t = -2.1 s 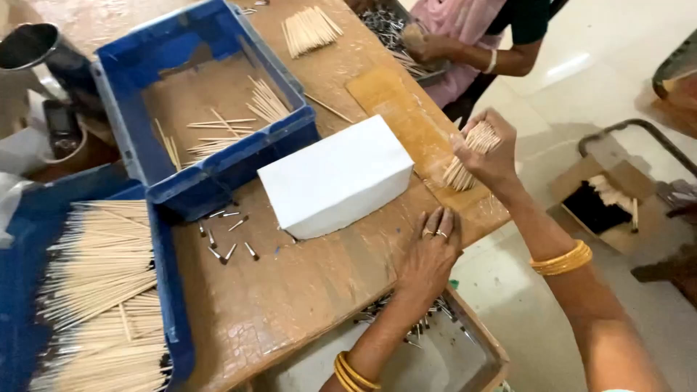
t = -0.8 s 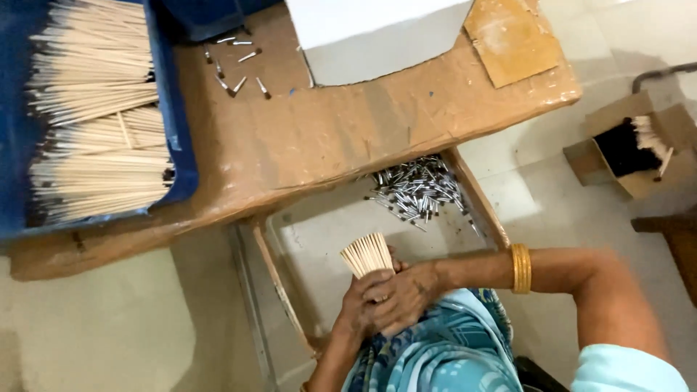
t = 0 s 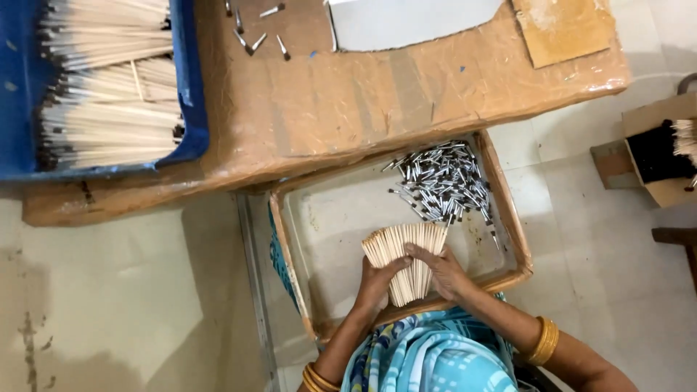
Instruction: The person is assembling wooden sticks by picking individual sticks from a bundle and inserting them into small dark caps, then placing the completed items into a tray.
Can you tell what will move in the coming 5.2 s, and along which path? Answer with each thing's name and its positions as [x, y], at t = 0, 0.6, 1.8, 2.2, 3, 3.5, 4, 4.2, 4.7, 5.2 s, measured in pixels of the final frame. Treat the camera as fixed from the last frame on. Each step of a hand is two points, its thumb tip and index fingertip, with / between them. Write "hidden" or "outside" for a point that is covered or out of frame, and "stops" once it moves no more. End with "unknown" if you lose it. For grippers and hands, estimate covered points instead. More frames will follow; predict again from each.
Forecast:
bundle of wooden sticks: [401, 261] [381, 258] [347, 244] [337, 242] [334, 246] [343, 250] [346, 251] [383, 272] [336, 268] [345, 249]
bundle of wooden sticks: [427, 253] [389, 180] [328, 90] stops
left hand: [408, 260]/[403, 244] [394, 252]/[390, 242] [368, 247]/[361, 236] [358, 245]/[352, 235] [356, 245]/[351, 235] [363, 252]/[364, 246] [367, 255]/[369, 249] [379, 266]/[372, 249] [358, 275]/[352, 278] [368, 252]/[365, 242]
right hand: [412, 249]/[407, 243] [396, 184]/[384, 151] [395, 174]/[395, 170] [392, 162]/[380, 148] [399, 179]/[399, 176] [393, 198]/[391, 198] [397, 202]/[399, 204] [393, 215]/[396, 220] [400, 193]/[393, 185] [395, 204]/[390, 209]

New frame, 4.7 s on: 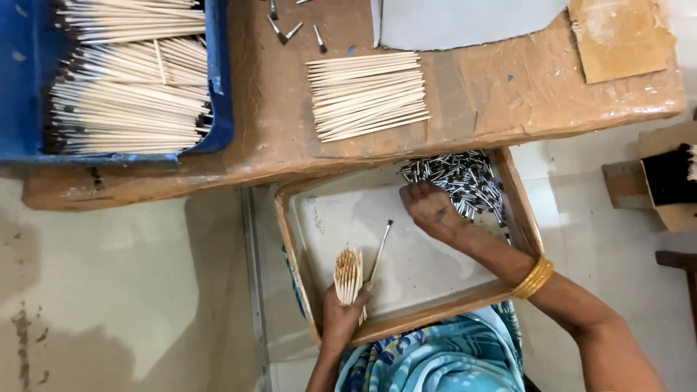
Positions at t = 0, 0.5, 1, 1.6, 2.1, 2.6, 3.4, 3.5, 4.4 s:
bundle of wooden sticks: [348, 277] [362, 261] [379, 264] [349, 273] [365, 266] [380, 281] [365, 271] [366, 271] [348, 265]
wooden stick with dark cap: hidden hidden hidden [364, 279] [394, 264] hidden hidden hidden hidden
wooden stick with dark cap: hidden hidden hidden hidden hidden hidden [399, 266] [402, 264] [358, 240]
left hand: [371, 287]/[363, 289] [387, 265]/[383, 255] [402, 275]/[391, 257] [370, 286]/[365, 282] [386, 271]/[387, 263] [381, 294]/[377, 272] [387, 276]/[386, 272] [389, 275]/[387, 270] [372, 270]/[366, 260]
right hand: [420, 205]/[414, 196] [416, 217]/[410, 221] [416, 224]/[414, 230] [423, 221]/[415, 212] [422, 221]/[417, 226] [408, 228]/[410, 211] [420, 225]/[418, 232] [418, 230]/[416, 235] [415, 191]/[419, 185]

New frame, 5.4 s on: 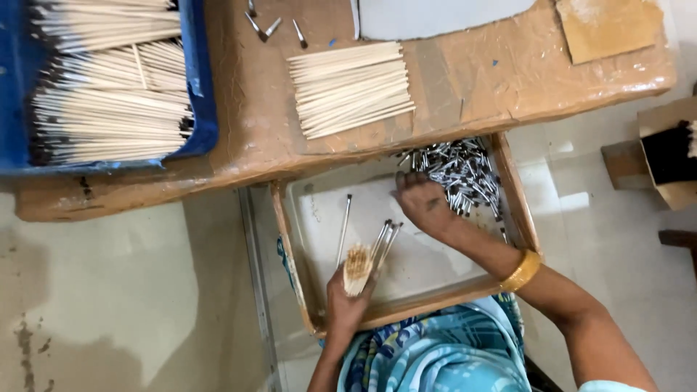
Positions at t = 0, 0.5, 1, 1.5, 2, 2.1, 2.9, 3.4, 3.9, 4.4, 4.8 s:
wooden stick with dark cap: hidden [367, 275] [388, 255] hidden hidden hidden hidden hidden hidden hidden hidden
wooden stick with dark cap: hidden hidden hidden hidden hidden hidden hidden [377, 260] [385, 249] [340, 256] [304, 261]
left hand: [372, 279]/[363, 265] [373, 264]/[369, 254] [381, 266]/[383, 258] [369, 274]/[362, 263] [375, 264]/[375, 254] [377, 265]/[378, 256] [364, 278]/[359, 274] [376, 262]/[377, 255] [381, 267]/[379, 258] [364, 277]/[358, 267] [370, 263]/[365, 252]
right hand: [398, 195]/[404, 184] [404, 193]/[401, 186] [410, 214]/[407, 218] [417, 214]/[402, 200] [407, 210]/[403, 214] [408, 215]/[405, 219] [408, 174]/[403, 163] [404, 215]/[401, 219] [400, 225]/[400, 229] [412, 170]/[412, 166] [406, 183]/[406, 176]

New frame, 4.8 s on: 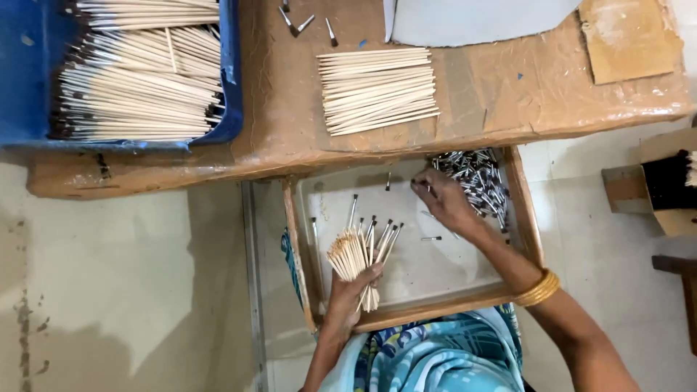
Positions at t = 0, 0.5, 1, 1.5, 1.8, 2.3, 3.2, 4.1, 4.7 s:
bundle of wooden sticks: [352, 265] [363, 260] [386, 270] [347, 273] [349, 269] [361, 267] [361, 270] [381, 283] [357, 269]
wooden stick with dark cap: hidden [388, 260] [406, 244] hidden hidden hidden hidden hidden hidden
wooden stick with dark cap: hidden hidden hidden hidden [365, 268] [386, 264] hidden hidden hidden
left hand: [377, 266]/[371, 255] [385, 262]/[387, 257] [402, 270]/[393, 260] [366, 279]/[360, 270] [374, 270]/[370, 259] [386, 268]/[384, 263] [385, 274]/[380, 265] [382, 292]/[376, 271] [379, 271]/[377, 260]
right hand: [416, 188]/[416, 181] [418, 212]/[415, 213] [417, 224]/[418, 228] [384, 189]/[377, 180] [386, 203]/[388, 200] [407, 227]/[408, 229] [411, 227]/[408, 228] [416, 209]/[410, 201] [408, 218]/[405, 223]

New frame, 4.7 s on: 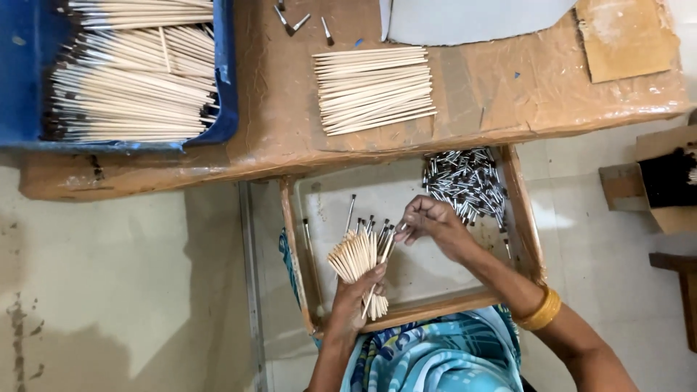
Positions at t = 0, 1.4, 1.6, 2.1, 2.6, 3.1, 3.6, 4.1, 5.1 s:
bundle of wooden sticks: [357, 267] [355, 268] [353, 266] [358, 267] [365, 268] [375, 276] [355, 269] [361, 265] [355, 273]
wooden stick with dark cap: hidden hidden hidden [377, 273] [392, 269] [393, 268] [394, 268] hidden hidden
wooden stick with dark cap: hidden hidden hidden hidden hidden hidden hidden [386, 266] [329, 215]
left hand: [380, 269]/[378, 258] [375, 275]/[369, 272] [373, 274]/[372, 271] [381, 270]/[379, 261] [388, 273]/[387, 265] [378, 285]/[372, 265] [373, 275]/[368, 264] [384, 269]/[381, 262] [370, 281]/[364, 267]
right hand: [408, 216]/[406, 221] [433, 172]/[436, 167] [431, 179]/[427, 169] [417, 208]/[414, 209] [418, 225]/[414, 229] [406, 211]/[414, 207] [428, 193]/[420, 177] [418, 215]/[413, 219] [401, 199]/[390, 184]

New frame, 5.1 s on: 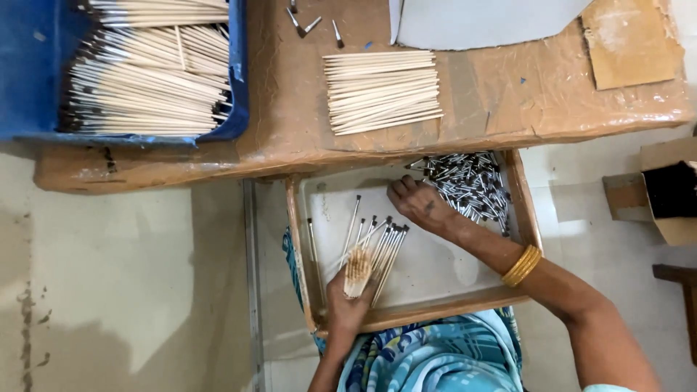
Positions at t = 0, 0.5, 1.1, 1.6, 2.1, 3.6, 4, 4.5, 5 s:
bundle of wooden sticks: [357, 272] [356, 268] [359, 268] [363, 275] [359, 268] [351, 263] [353, 263] [388, 279] [347, 263]
wooden stick with dark cap: hidden [383, 264] [396, 253] hidden hidden hidden hidden hidden hidden
wooden stick with dark cap: hidden hidden hidden hidden hidden [373, 266] [381, 264] [393, 243] hidden
left hand: [373, 280]/[367, 267] [379, 269]/[378, 261] [385, 271]/[382, 265] [374, 282]/[368, 266] [380, 270]/[378, 264] [373, 267]/[370, 260] [376, 270]/[377, 259] [388, 286]/[384, 265] [367, 274]/[363, 266]
right hand: [405, 200]/[394, 185] [411, 214]/[406, 219] [415, 223]/[414, 227] [432, 203]/[421, 193] [412, 201]/[414, 196] [410, 213]/[408, 216] [411, 215]/[407, 220] [400, 226]/[401, 234] [427, 175]/[429, 167]

